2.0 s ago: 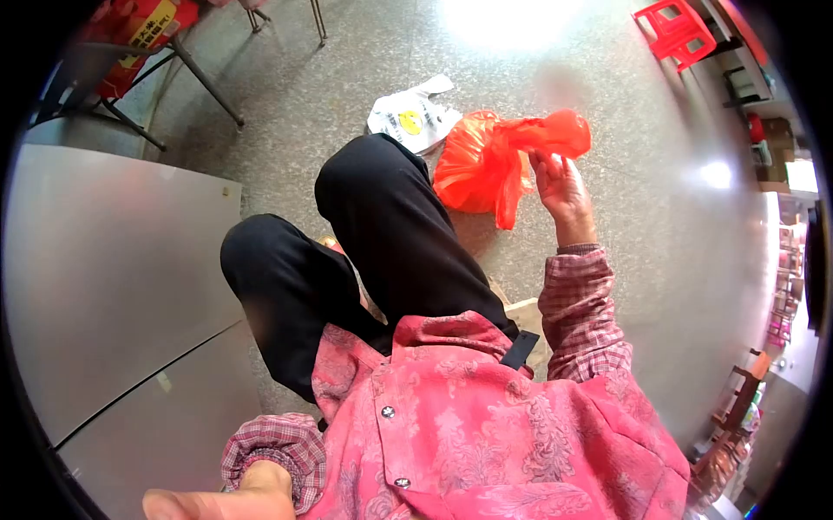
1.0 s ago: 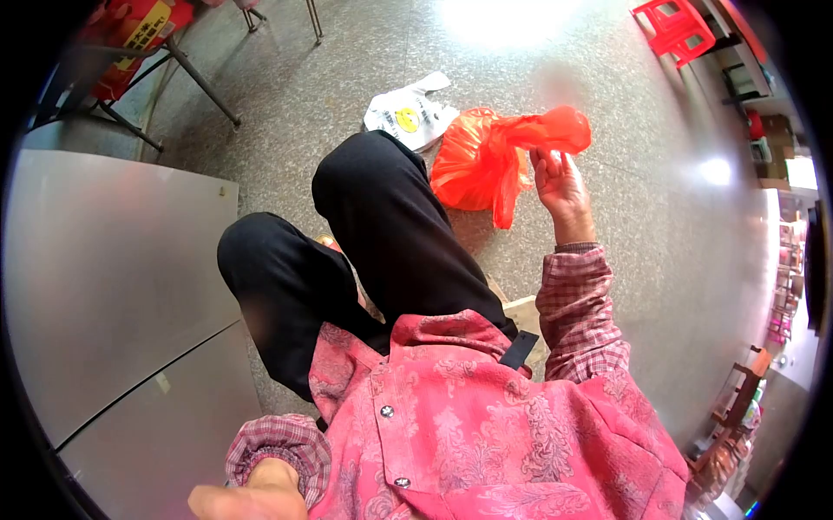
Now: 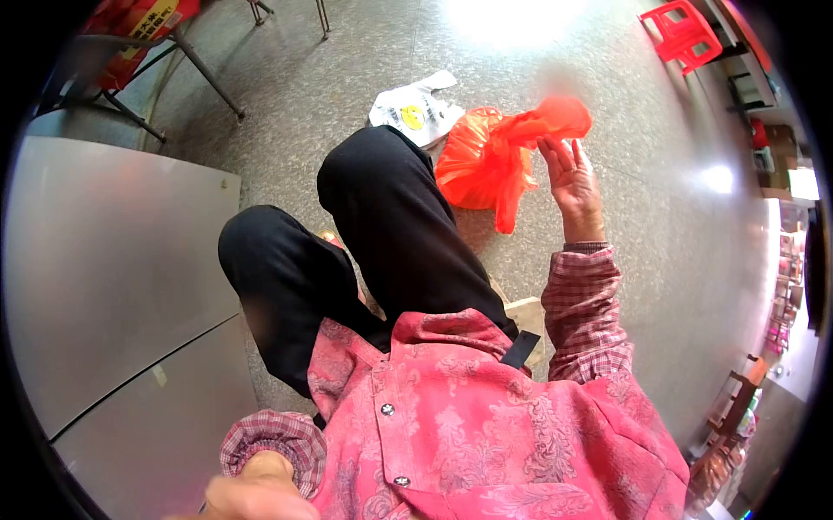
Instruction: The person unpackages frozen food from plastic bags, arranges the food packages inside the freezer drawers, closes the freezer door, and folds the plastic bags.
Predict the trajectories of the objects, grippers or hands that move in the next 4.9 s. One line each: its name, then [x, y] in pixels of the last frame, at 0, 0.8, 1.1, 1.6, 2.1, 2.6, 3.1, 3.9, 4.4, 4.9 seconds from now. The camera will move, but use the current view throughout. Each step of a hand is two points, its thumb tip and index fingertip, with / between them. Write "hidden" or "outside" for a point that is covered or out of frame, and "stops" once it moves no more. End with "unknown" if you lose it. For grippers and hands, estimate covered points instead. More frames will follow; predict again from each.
red plastic bag: [495, 153] [494, 156] [491, 162] [512, 150] [512, 151] [496, 158] [527, 154] [557, 165] [580, 160] [560, 160]
right hand: [579, 141]/[562, 142] [577, 143]/[561, 141] [570, 178]/[562, 171] [516, 193]/[500, 200] [499, 179]/[490, 183] [460, 227]/[466, 226] [522, 173]/[518, 166] [672, 239]/[659, 236] [653, 220]/[653, 202] [524, 225]/[522, 224]

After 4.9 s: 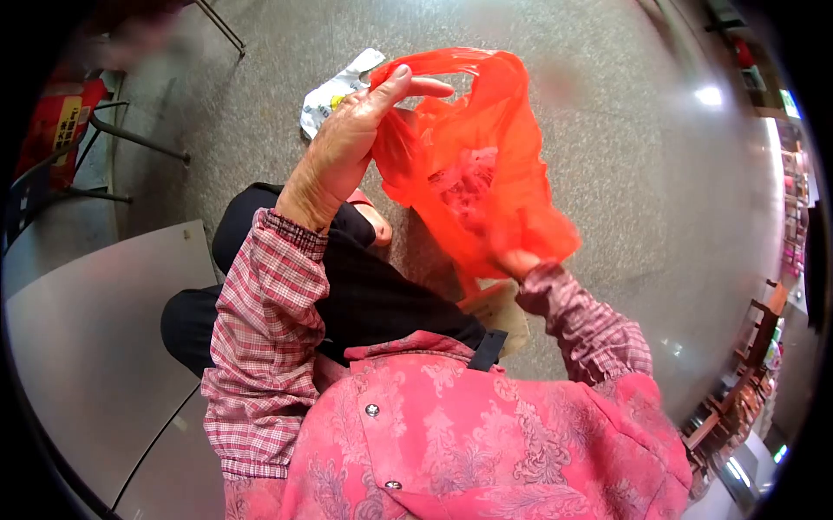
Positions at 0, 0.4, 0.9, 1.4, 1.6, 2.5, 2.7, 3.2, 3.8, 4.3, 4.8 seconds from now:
red plastic bag: [482, 140] [454, 129] [454, 125] [454, 137] [453, 136] [455, 136] [450, 140] [443, 141] [446, 148] [460, 169] [435, 156]
clear plastic bag of frozen meat: [466, 182] [466, 182] [463, 180] [465, 179] [466, 177] [464, 177] [462, 180] [461, 184] [461, 185] [457, 195] [463, 202]
left hand: [402, 70]/[441, 100] [368, 52]/[407, 72] [344, 52]/[380, 58] [345, 56]/[374, 63] [345, 60]/[377, 66] [380, 75]/[414, 97] [378, 80]/[412, 103] [377, 87]/[398, 128] [388, 94]/[404, 128] [399, 120]/[378, 94] [423, 210]/[432, 168]
right hand: [467, 216]/[467, 214] [445, 139]/[451, 139] [485, 194]/[482, 193] [514, 205]/[514, 196] [517, 197]/[514, 189] [479, 211]/[476, 203] [494, 198]/[493, 184] [494, 197]/[495, 190] [480, 196]/[473, 203] [497, 200]/[483, 204] [506, 211]/[487, 219]

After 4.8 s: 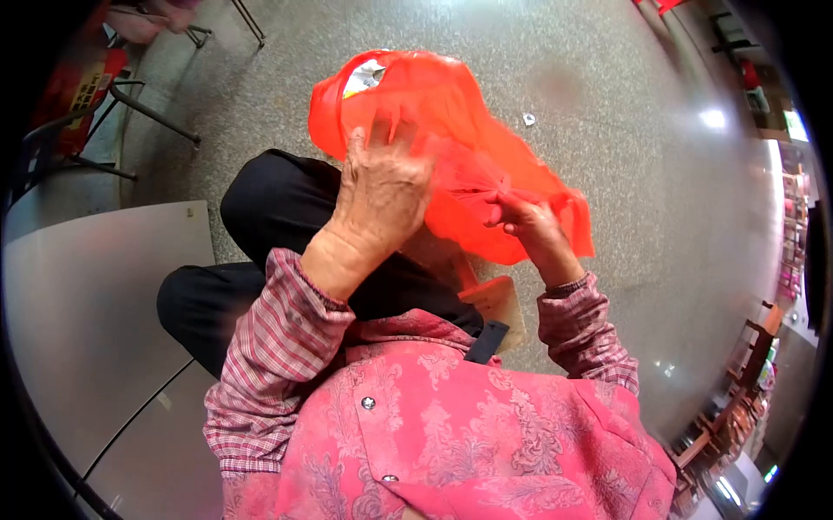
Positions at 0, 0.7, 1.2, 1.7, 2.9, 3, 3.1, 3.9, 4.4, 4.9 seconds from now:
red plastic bag: [445, 130] [526, 118] [535, 101] [444, 152] [544, 273] [520, 267] [516, 265] [510, 247] [584, 259] [572, 230]
clear plastic bag of frozen meat: [469, 175] [521, 219] [480, 362] [401, 431] [438, 95] [435, 103] [433, 110] [454, 112] stops
left hand: [431, 181]/[441, 140] [425, 248]/[432, 243] [414, 286]/[418, 268] [433, 73]/[418, 11] [503, 324]/[503, 313] [484, 323]/[484, 314] [474, 325]/[474, 314] [481, 227]/[486, 221] [506, 175]/[512, 164] [362, 145]/[367, 131]
right hand: [508, 194]/[490, 202] [652, 187]/[598, 181] unknown

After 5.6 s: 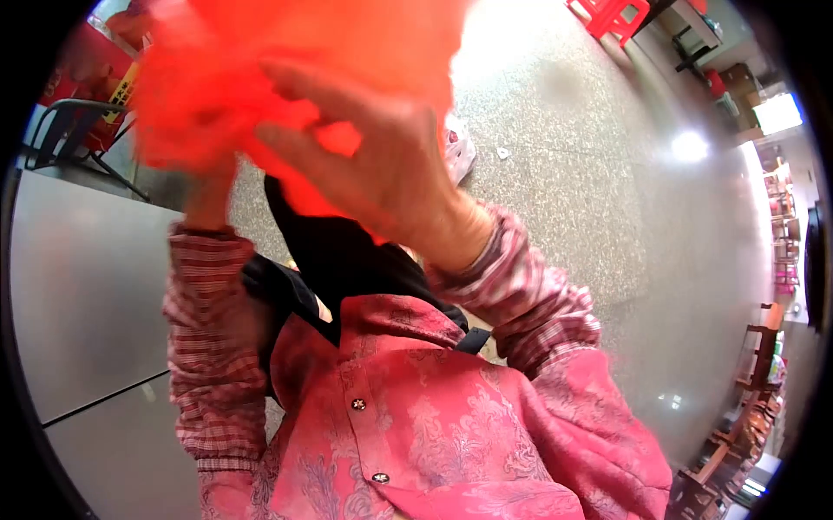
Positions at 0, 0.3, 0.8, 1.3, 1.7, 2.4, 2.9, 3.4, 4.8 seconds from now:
red plastic bag: [299, 65] [134, 128] [168, 164] [211, 99] [476, 23] [538, 244] [535, 239] [517, 236] [517, 236]
clear plastic bag of frozen meat: [458, 149] [458, 149] [418, 129] [430, 147] stops
left hand: [235, 91]/[218, 63] [111, 166]/[95, 162] [141, 209]/[133, 197] [159, 90]/[168, 74] outside [222, 168]/[225, 171] [201, 199]/[195, 200] [194, 205]/[191, 209] [195, 212]/[193, 217]
right hand: [294, 138]/[288, 84] [465, 146]/[477, 130] [457, 135]/[470, 141] [339, 66]/[345, 35] [555, 58]/[550, 53] [516, 260]/[520, 263] [522, 237]/[532, 239] [470, 133]/[485, 128] [448, 122]/[444, 125]

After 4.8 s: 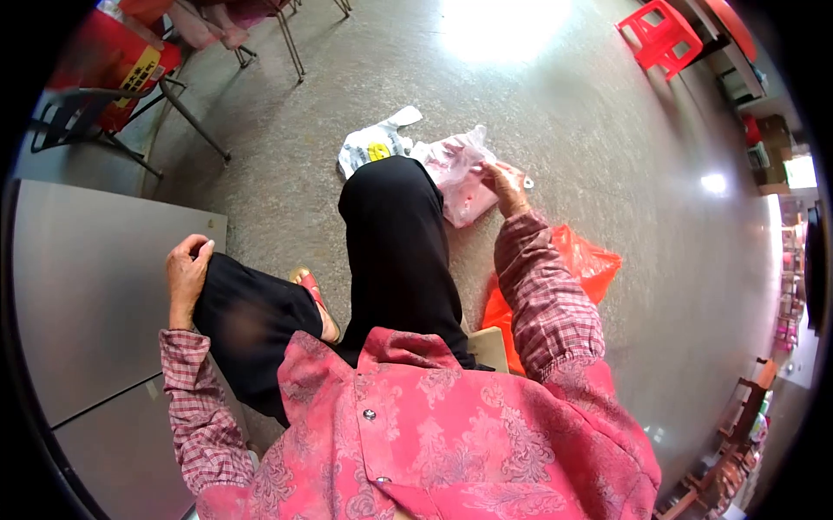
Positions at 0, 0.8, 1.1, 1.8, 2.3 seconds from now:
clear plastic bag of frozen meat: [462, 175] [461, 180] [455, 177] [402, 130] [424, 132]
left hand: [207, 242]/[204, 244] [210, 244]/[206, 245] [229, 246]/[221, 241] [221, 185]/[220, 176] [238, 194]/[231, 188]
right hand: [486, 163]/[481, 163] [466, 200]/[465, 205] [484, 173]/[479, 175] [426, 140]/[424, 148] [457, 137]/[454, 145]

